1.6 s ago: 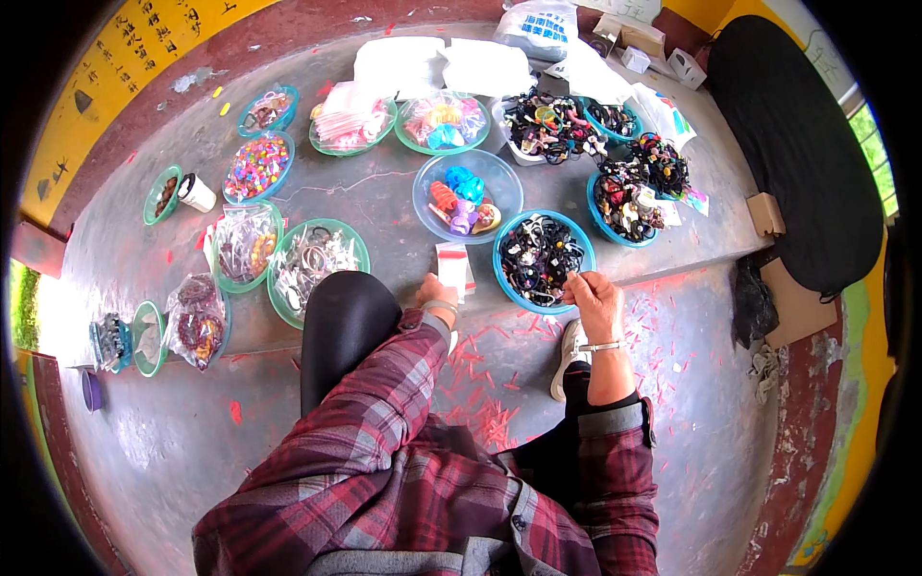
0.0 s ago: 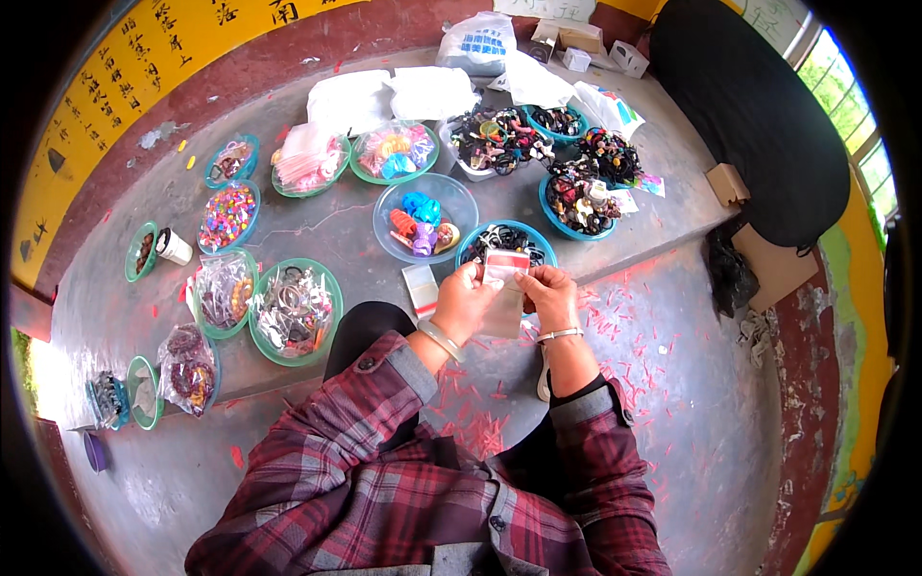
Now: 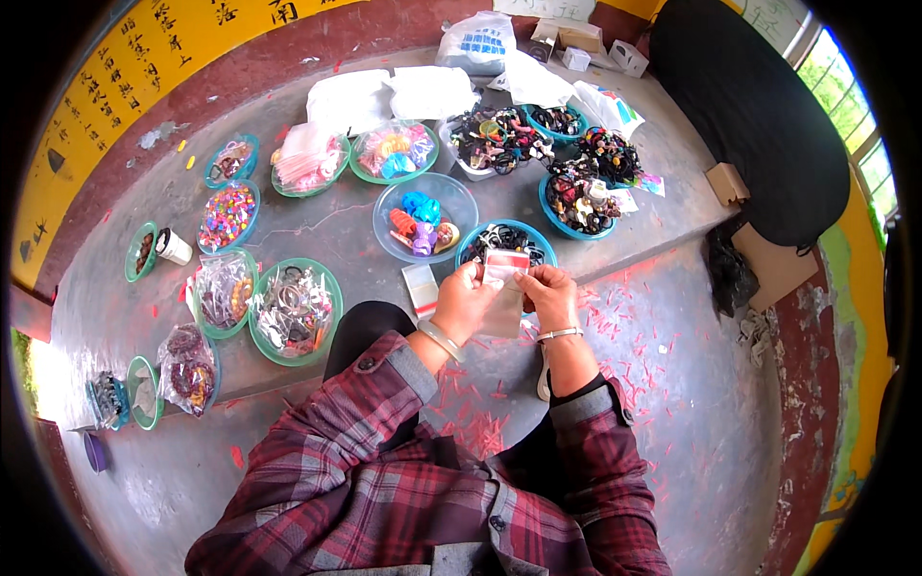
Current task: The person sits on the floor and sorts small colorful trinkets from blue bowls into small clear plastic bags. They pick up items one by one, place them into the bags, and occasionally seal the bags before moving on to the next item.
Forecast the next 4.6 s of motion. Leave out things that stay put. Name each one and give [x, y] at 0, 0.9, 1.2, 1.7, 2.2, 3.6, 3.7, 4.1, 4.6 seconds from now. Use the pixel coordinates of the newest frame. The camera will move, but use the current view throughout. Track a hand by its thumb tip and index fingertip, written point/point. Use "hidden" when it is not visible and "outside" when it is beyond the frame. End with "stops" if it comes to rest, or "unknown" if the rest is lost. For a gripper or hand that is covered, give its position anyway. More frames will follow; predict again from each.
small clear plastic bag with red strip: [501, 292] [497, 295] [499, 296] [504, 296] [507, 293] [536, 269] [532, 269] [515, 274] [501, 275]
thin stack of clear plastic bags: [500, 297] [494, 299] [496, 301] [501, 302] [501, 308] [441, 304] [431, 300] [417, 284] [417, 284]
left hand: [498, 283]/[497, 276] [496, 286]/[499, 275] [499, 288]/[500, 278] [505, 290]/[508, 278] [504, 292]/[506, 288] [431, 307]/[434, 303] [420, 305]/[424, 301] [443, 278]/[442, 280] [497, 259]/[501, 264]
right hand: [519, 273]/[524, 281] [523, 276]/[529, 274] [520, 279]/[525, 276] [524, 274]/[527, 276] [531, 269]/[532, 273] [561, 260]/[557, 264] [556, 262]/[553, 266] [530, 272]/[526, 274] [511, 284]/[508, 285]

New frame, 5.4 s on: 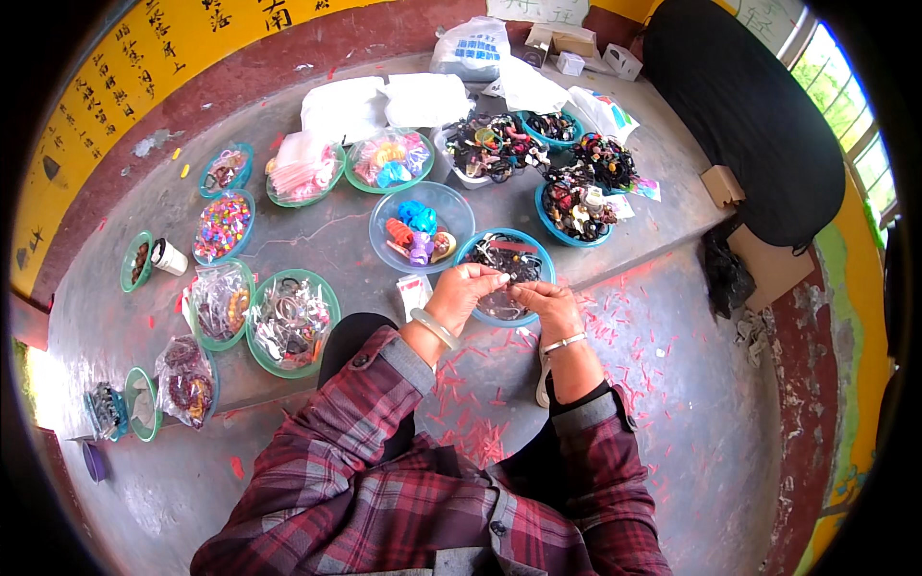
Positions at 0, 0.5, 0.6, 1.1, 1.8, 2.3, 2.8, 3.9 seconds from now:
left hand: [503, 278]/[506, 278] [505, 281]/[506, 280] [504, 281]/[506, 281] [502, 279]/[500, 278] [507, 296]/[499, 293] [510, 298]/[505, 299] [504, 310]/[502, 303] [504, 311]/[516, 299]
right hand: [517, 291]/[513, 287] [516, 291]/[515, 290] [515, 293]/[515, 290] [521, 289]/[525, 271] [525, 293]/[528, 275] [528, 297]/[531, 294] [527, 296]/[530, 287] [529, 306]/[522, 266]

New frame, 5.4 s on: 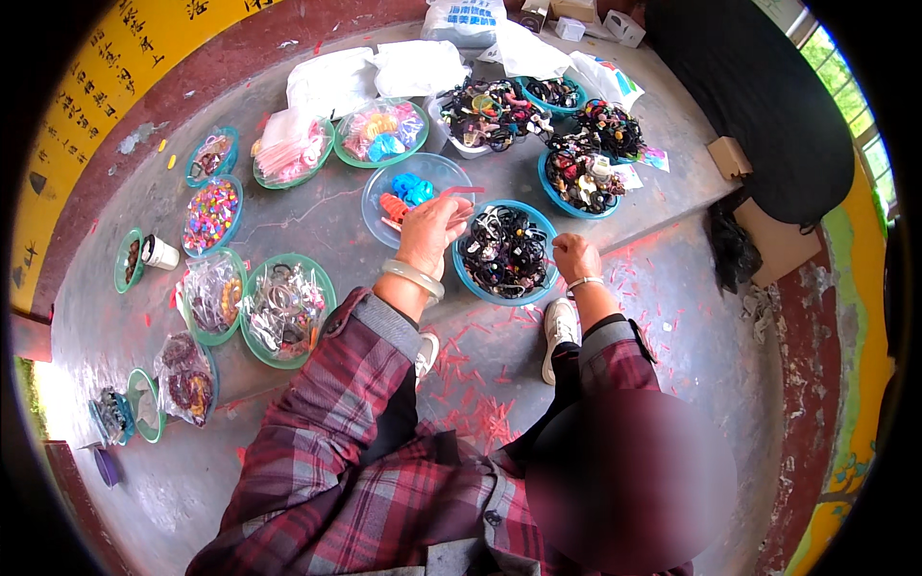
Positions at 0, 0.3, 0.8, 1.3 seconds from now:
small clear plastic bag with red strip: [460, 212] [466, 213] [475, 217] [493, 231]
black hair tie: hidden [545, 250] [544, 208] [536, 218]
left hand: [452, 199]/[465, 202] [457, 202]/[469, 206] [464, 203]/[476, 209] [482, 215]/[491, 221]
right hand: [557, 248]/[557, 241] [543, 251]/[549, 246] [563, 209]/[561, 212] [557, 226]/[555, 223]

